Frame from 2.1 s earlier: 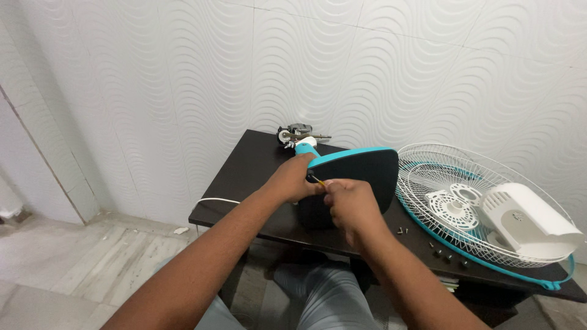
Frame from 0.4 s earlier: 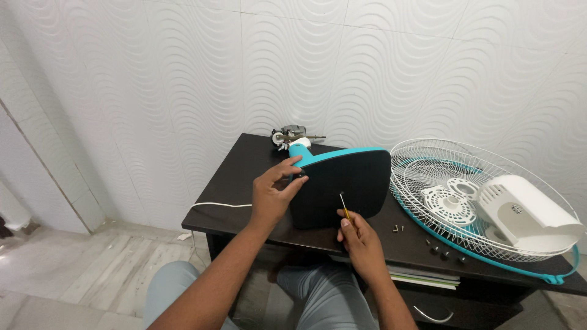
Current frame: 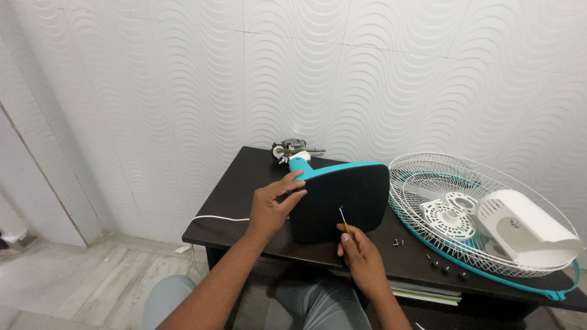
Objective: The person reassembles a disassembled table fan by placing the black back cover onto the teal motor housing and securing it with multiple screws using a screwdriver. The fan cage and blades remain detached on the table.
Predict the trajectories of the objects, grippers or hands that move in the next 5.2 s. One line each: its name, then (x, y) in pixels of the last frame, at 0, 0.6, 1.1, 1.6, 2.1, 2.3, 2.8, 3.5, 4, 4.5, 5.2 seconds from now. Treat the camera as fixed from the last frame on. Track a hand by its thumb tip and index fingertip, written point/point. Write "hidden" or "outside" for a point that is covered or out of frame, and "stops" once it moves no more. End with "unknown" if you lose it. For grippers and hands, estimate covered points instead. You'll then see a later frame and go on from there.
teal table fan body with black base: (338, 199) (338, 198) (331, 195) (318, 190) (318, 186) (325, 188) (323, 197) (301, 202) (294, 208) (297, 208) (297, 212)
yellow-handled screwdriver: (346, 225) (347, 226) (366, 230) (381, 234) (369, 229) (370, 229) (378, 237) (354, 233) (351, 239) stops
left hand: (303, 194)/(303, 184) (302, 198)/(302, 186) (288, 194)/(290, 186) (264, 201)/(264, 192) (264, 200)/(262, 192) (274, 198)/(272, 190) (280, 189)/(279, 181) (263, 188)/(268, 160) (339, 199)/(342, 177) (336, 209)/(346, 176) (345, 209)/(339, 179)
right hand: (344, 234)/(338, 226) (344, 233)/(339, 226) (354, 231)/(355, 235) (366, 233)/(368, 235) (358, 230)/(355, 225) (360, 230)/(360, 224) (358, 234)/(377, 221) (334, 235)/(343, 239) (328, 247)/(342, 235) (326, 257)/(351, 223) (333, 248)/(348, 230)

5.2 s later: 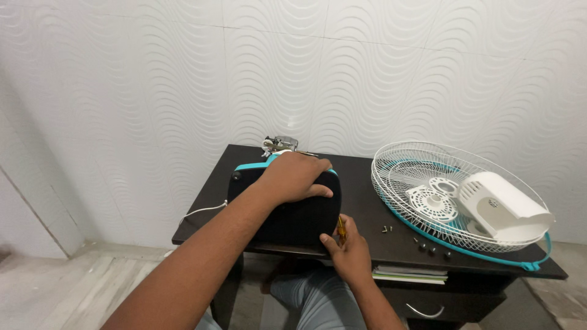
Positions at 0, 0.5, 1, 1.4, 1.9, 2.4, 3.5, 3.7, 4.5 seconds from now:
yellow-handled screwdriver: (341, 228) (382, 243) (433, 245) (426, 236) (401, 232) (398, 227) (345, 188) stops
small black rubber foot: (422, 247) (422, 247) (422, 247) (406, 238) (384, 227) (375, 227) (334, 187) stops
right hand: (322, 236)/(335, 218) (375, 238)/(375, 241) (431, 250)/(434, 242) (420, 241)/(425, 238) (391, 226)/(385, 224) (381, 227)/(374, 222) (334, 191)/(339, 185) (332, 188)/(339, 185) (334, 187)/(336, 172)

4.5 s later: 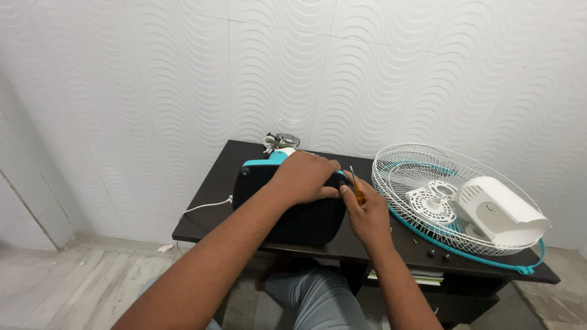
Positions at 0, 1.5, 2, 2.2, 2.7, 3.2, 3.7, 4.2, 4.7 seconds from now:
yellow-handled screwdriver: (357, 191) (364, 207) (363, 210) (361, 209) (360, 209) (359, 207) (357, 206) (356, 197) (360, 206)
right hand: (342, 187)/(344, 171) (362, 213)/(368, 202) (356, 210)/(362, 199) (353, 209)/(361, 200) (352, 208)/(361, 201) (351, 208)/(361, 204) (349, 207)/(359, 203) (355, 196)/(363, 205) (354, 208)/(367, 211)

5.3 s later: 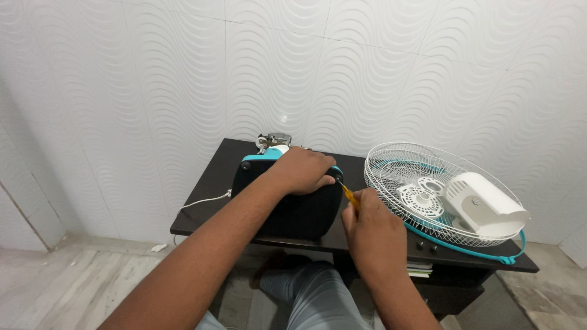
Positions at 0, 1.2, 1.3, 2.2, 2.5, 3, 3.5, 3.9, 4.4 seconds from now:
right hand: (347, 204)/(359, 202) (344, 212)/(358, 203) (346, 209)/(359, 209) (348, 198)/(357, 206) (346, 208)/(358, 202) (344, 198)/(356, 200) (345, 198)/(356, 205) (346, 207)/(359, 199) (347, 205)/(358, 217)

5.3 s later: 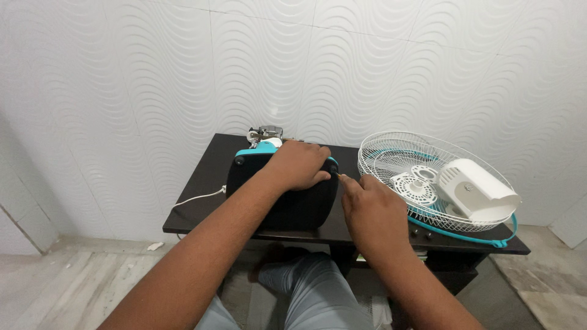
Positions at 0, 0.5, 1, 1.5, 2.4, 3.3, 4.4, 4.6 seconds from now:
right hand: (346, 194)/(344, 177) (343, 193)/(343, 177) (339, 174)/(351, 181) (341, 194)/(349, 196) (343, 192)/(353, 190) (342, 192)/(349, 184) (343, 187)/(346, 181) (342, 190)/(344, 183)

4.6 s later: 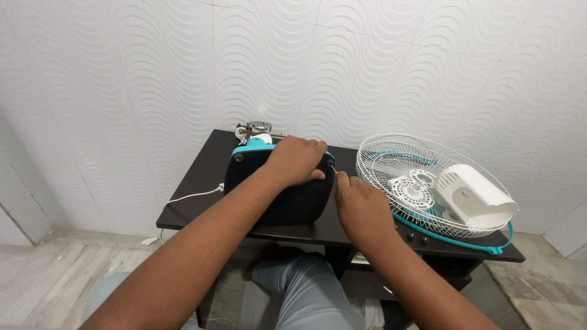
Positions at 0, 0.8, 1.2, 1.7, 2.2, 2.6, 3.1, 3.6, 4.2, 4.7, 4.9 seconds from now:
teal table fan body with black base: (278, 182) (277, 184) (279, 182) (279, 181) (280, 176) (281, 170) stops
yellow-handled screwdriver: (336, 172) (342, 174) (338, 168) (339, 169) (346, 199) (344, 206) (338, 205) (343, 216) (430, 242) (416, 233) (414, 231)
left hand: (321, 178)/(315, 154) (322, 178)/(315, 153) (323, 178)/(316, 153) (323, 176)/(317, 152) (321, 171)/(317, 142) (308, 166)/(308, 148) (212, 197)/(221, 195) (238, 200)/(237, 178) (250, 196)/(243, 182) stops
right hand: (340, 190)/(342, 183) (342, 178)/(343, 172) (342, 178)/(346, 178) (342, 168)/(339, 174) (343, 203)/(346, 209) (342, 208)/(343, 218) (338, 210)/(338, 221) (332, 219)/(341, 224) (421, 236)/(427, 232) (410, 231)/(415, 225) (409, 231)/(413, 226)

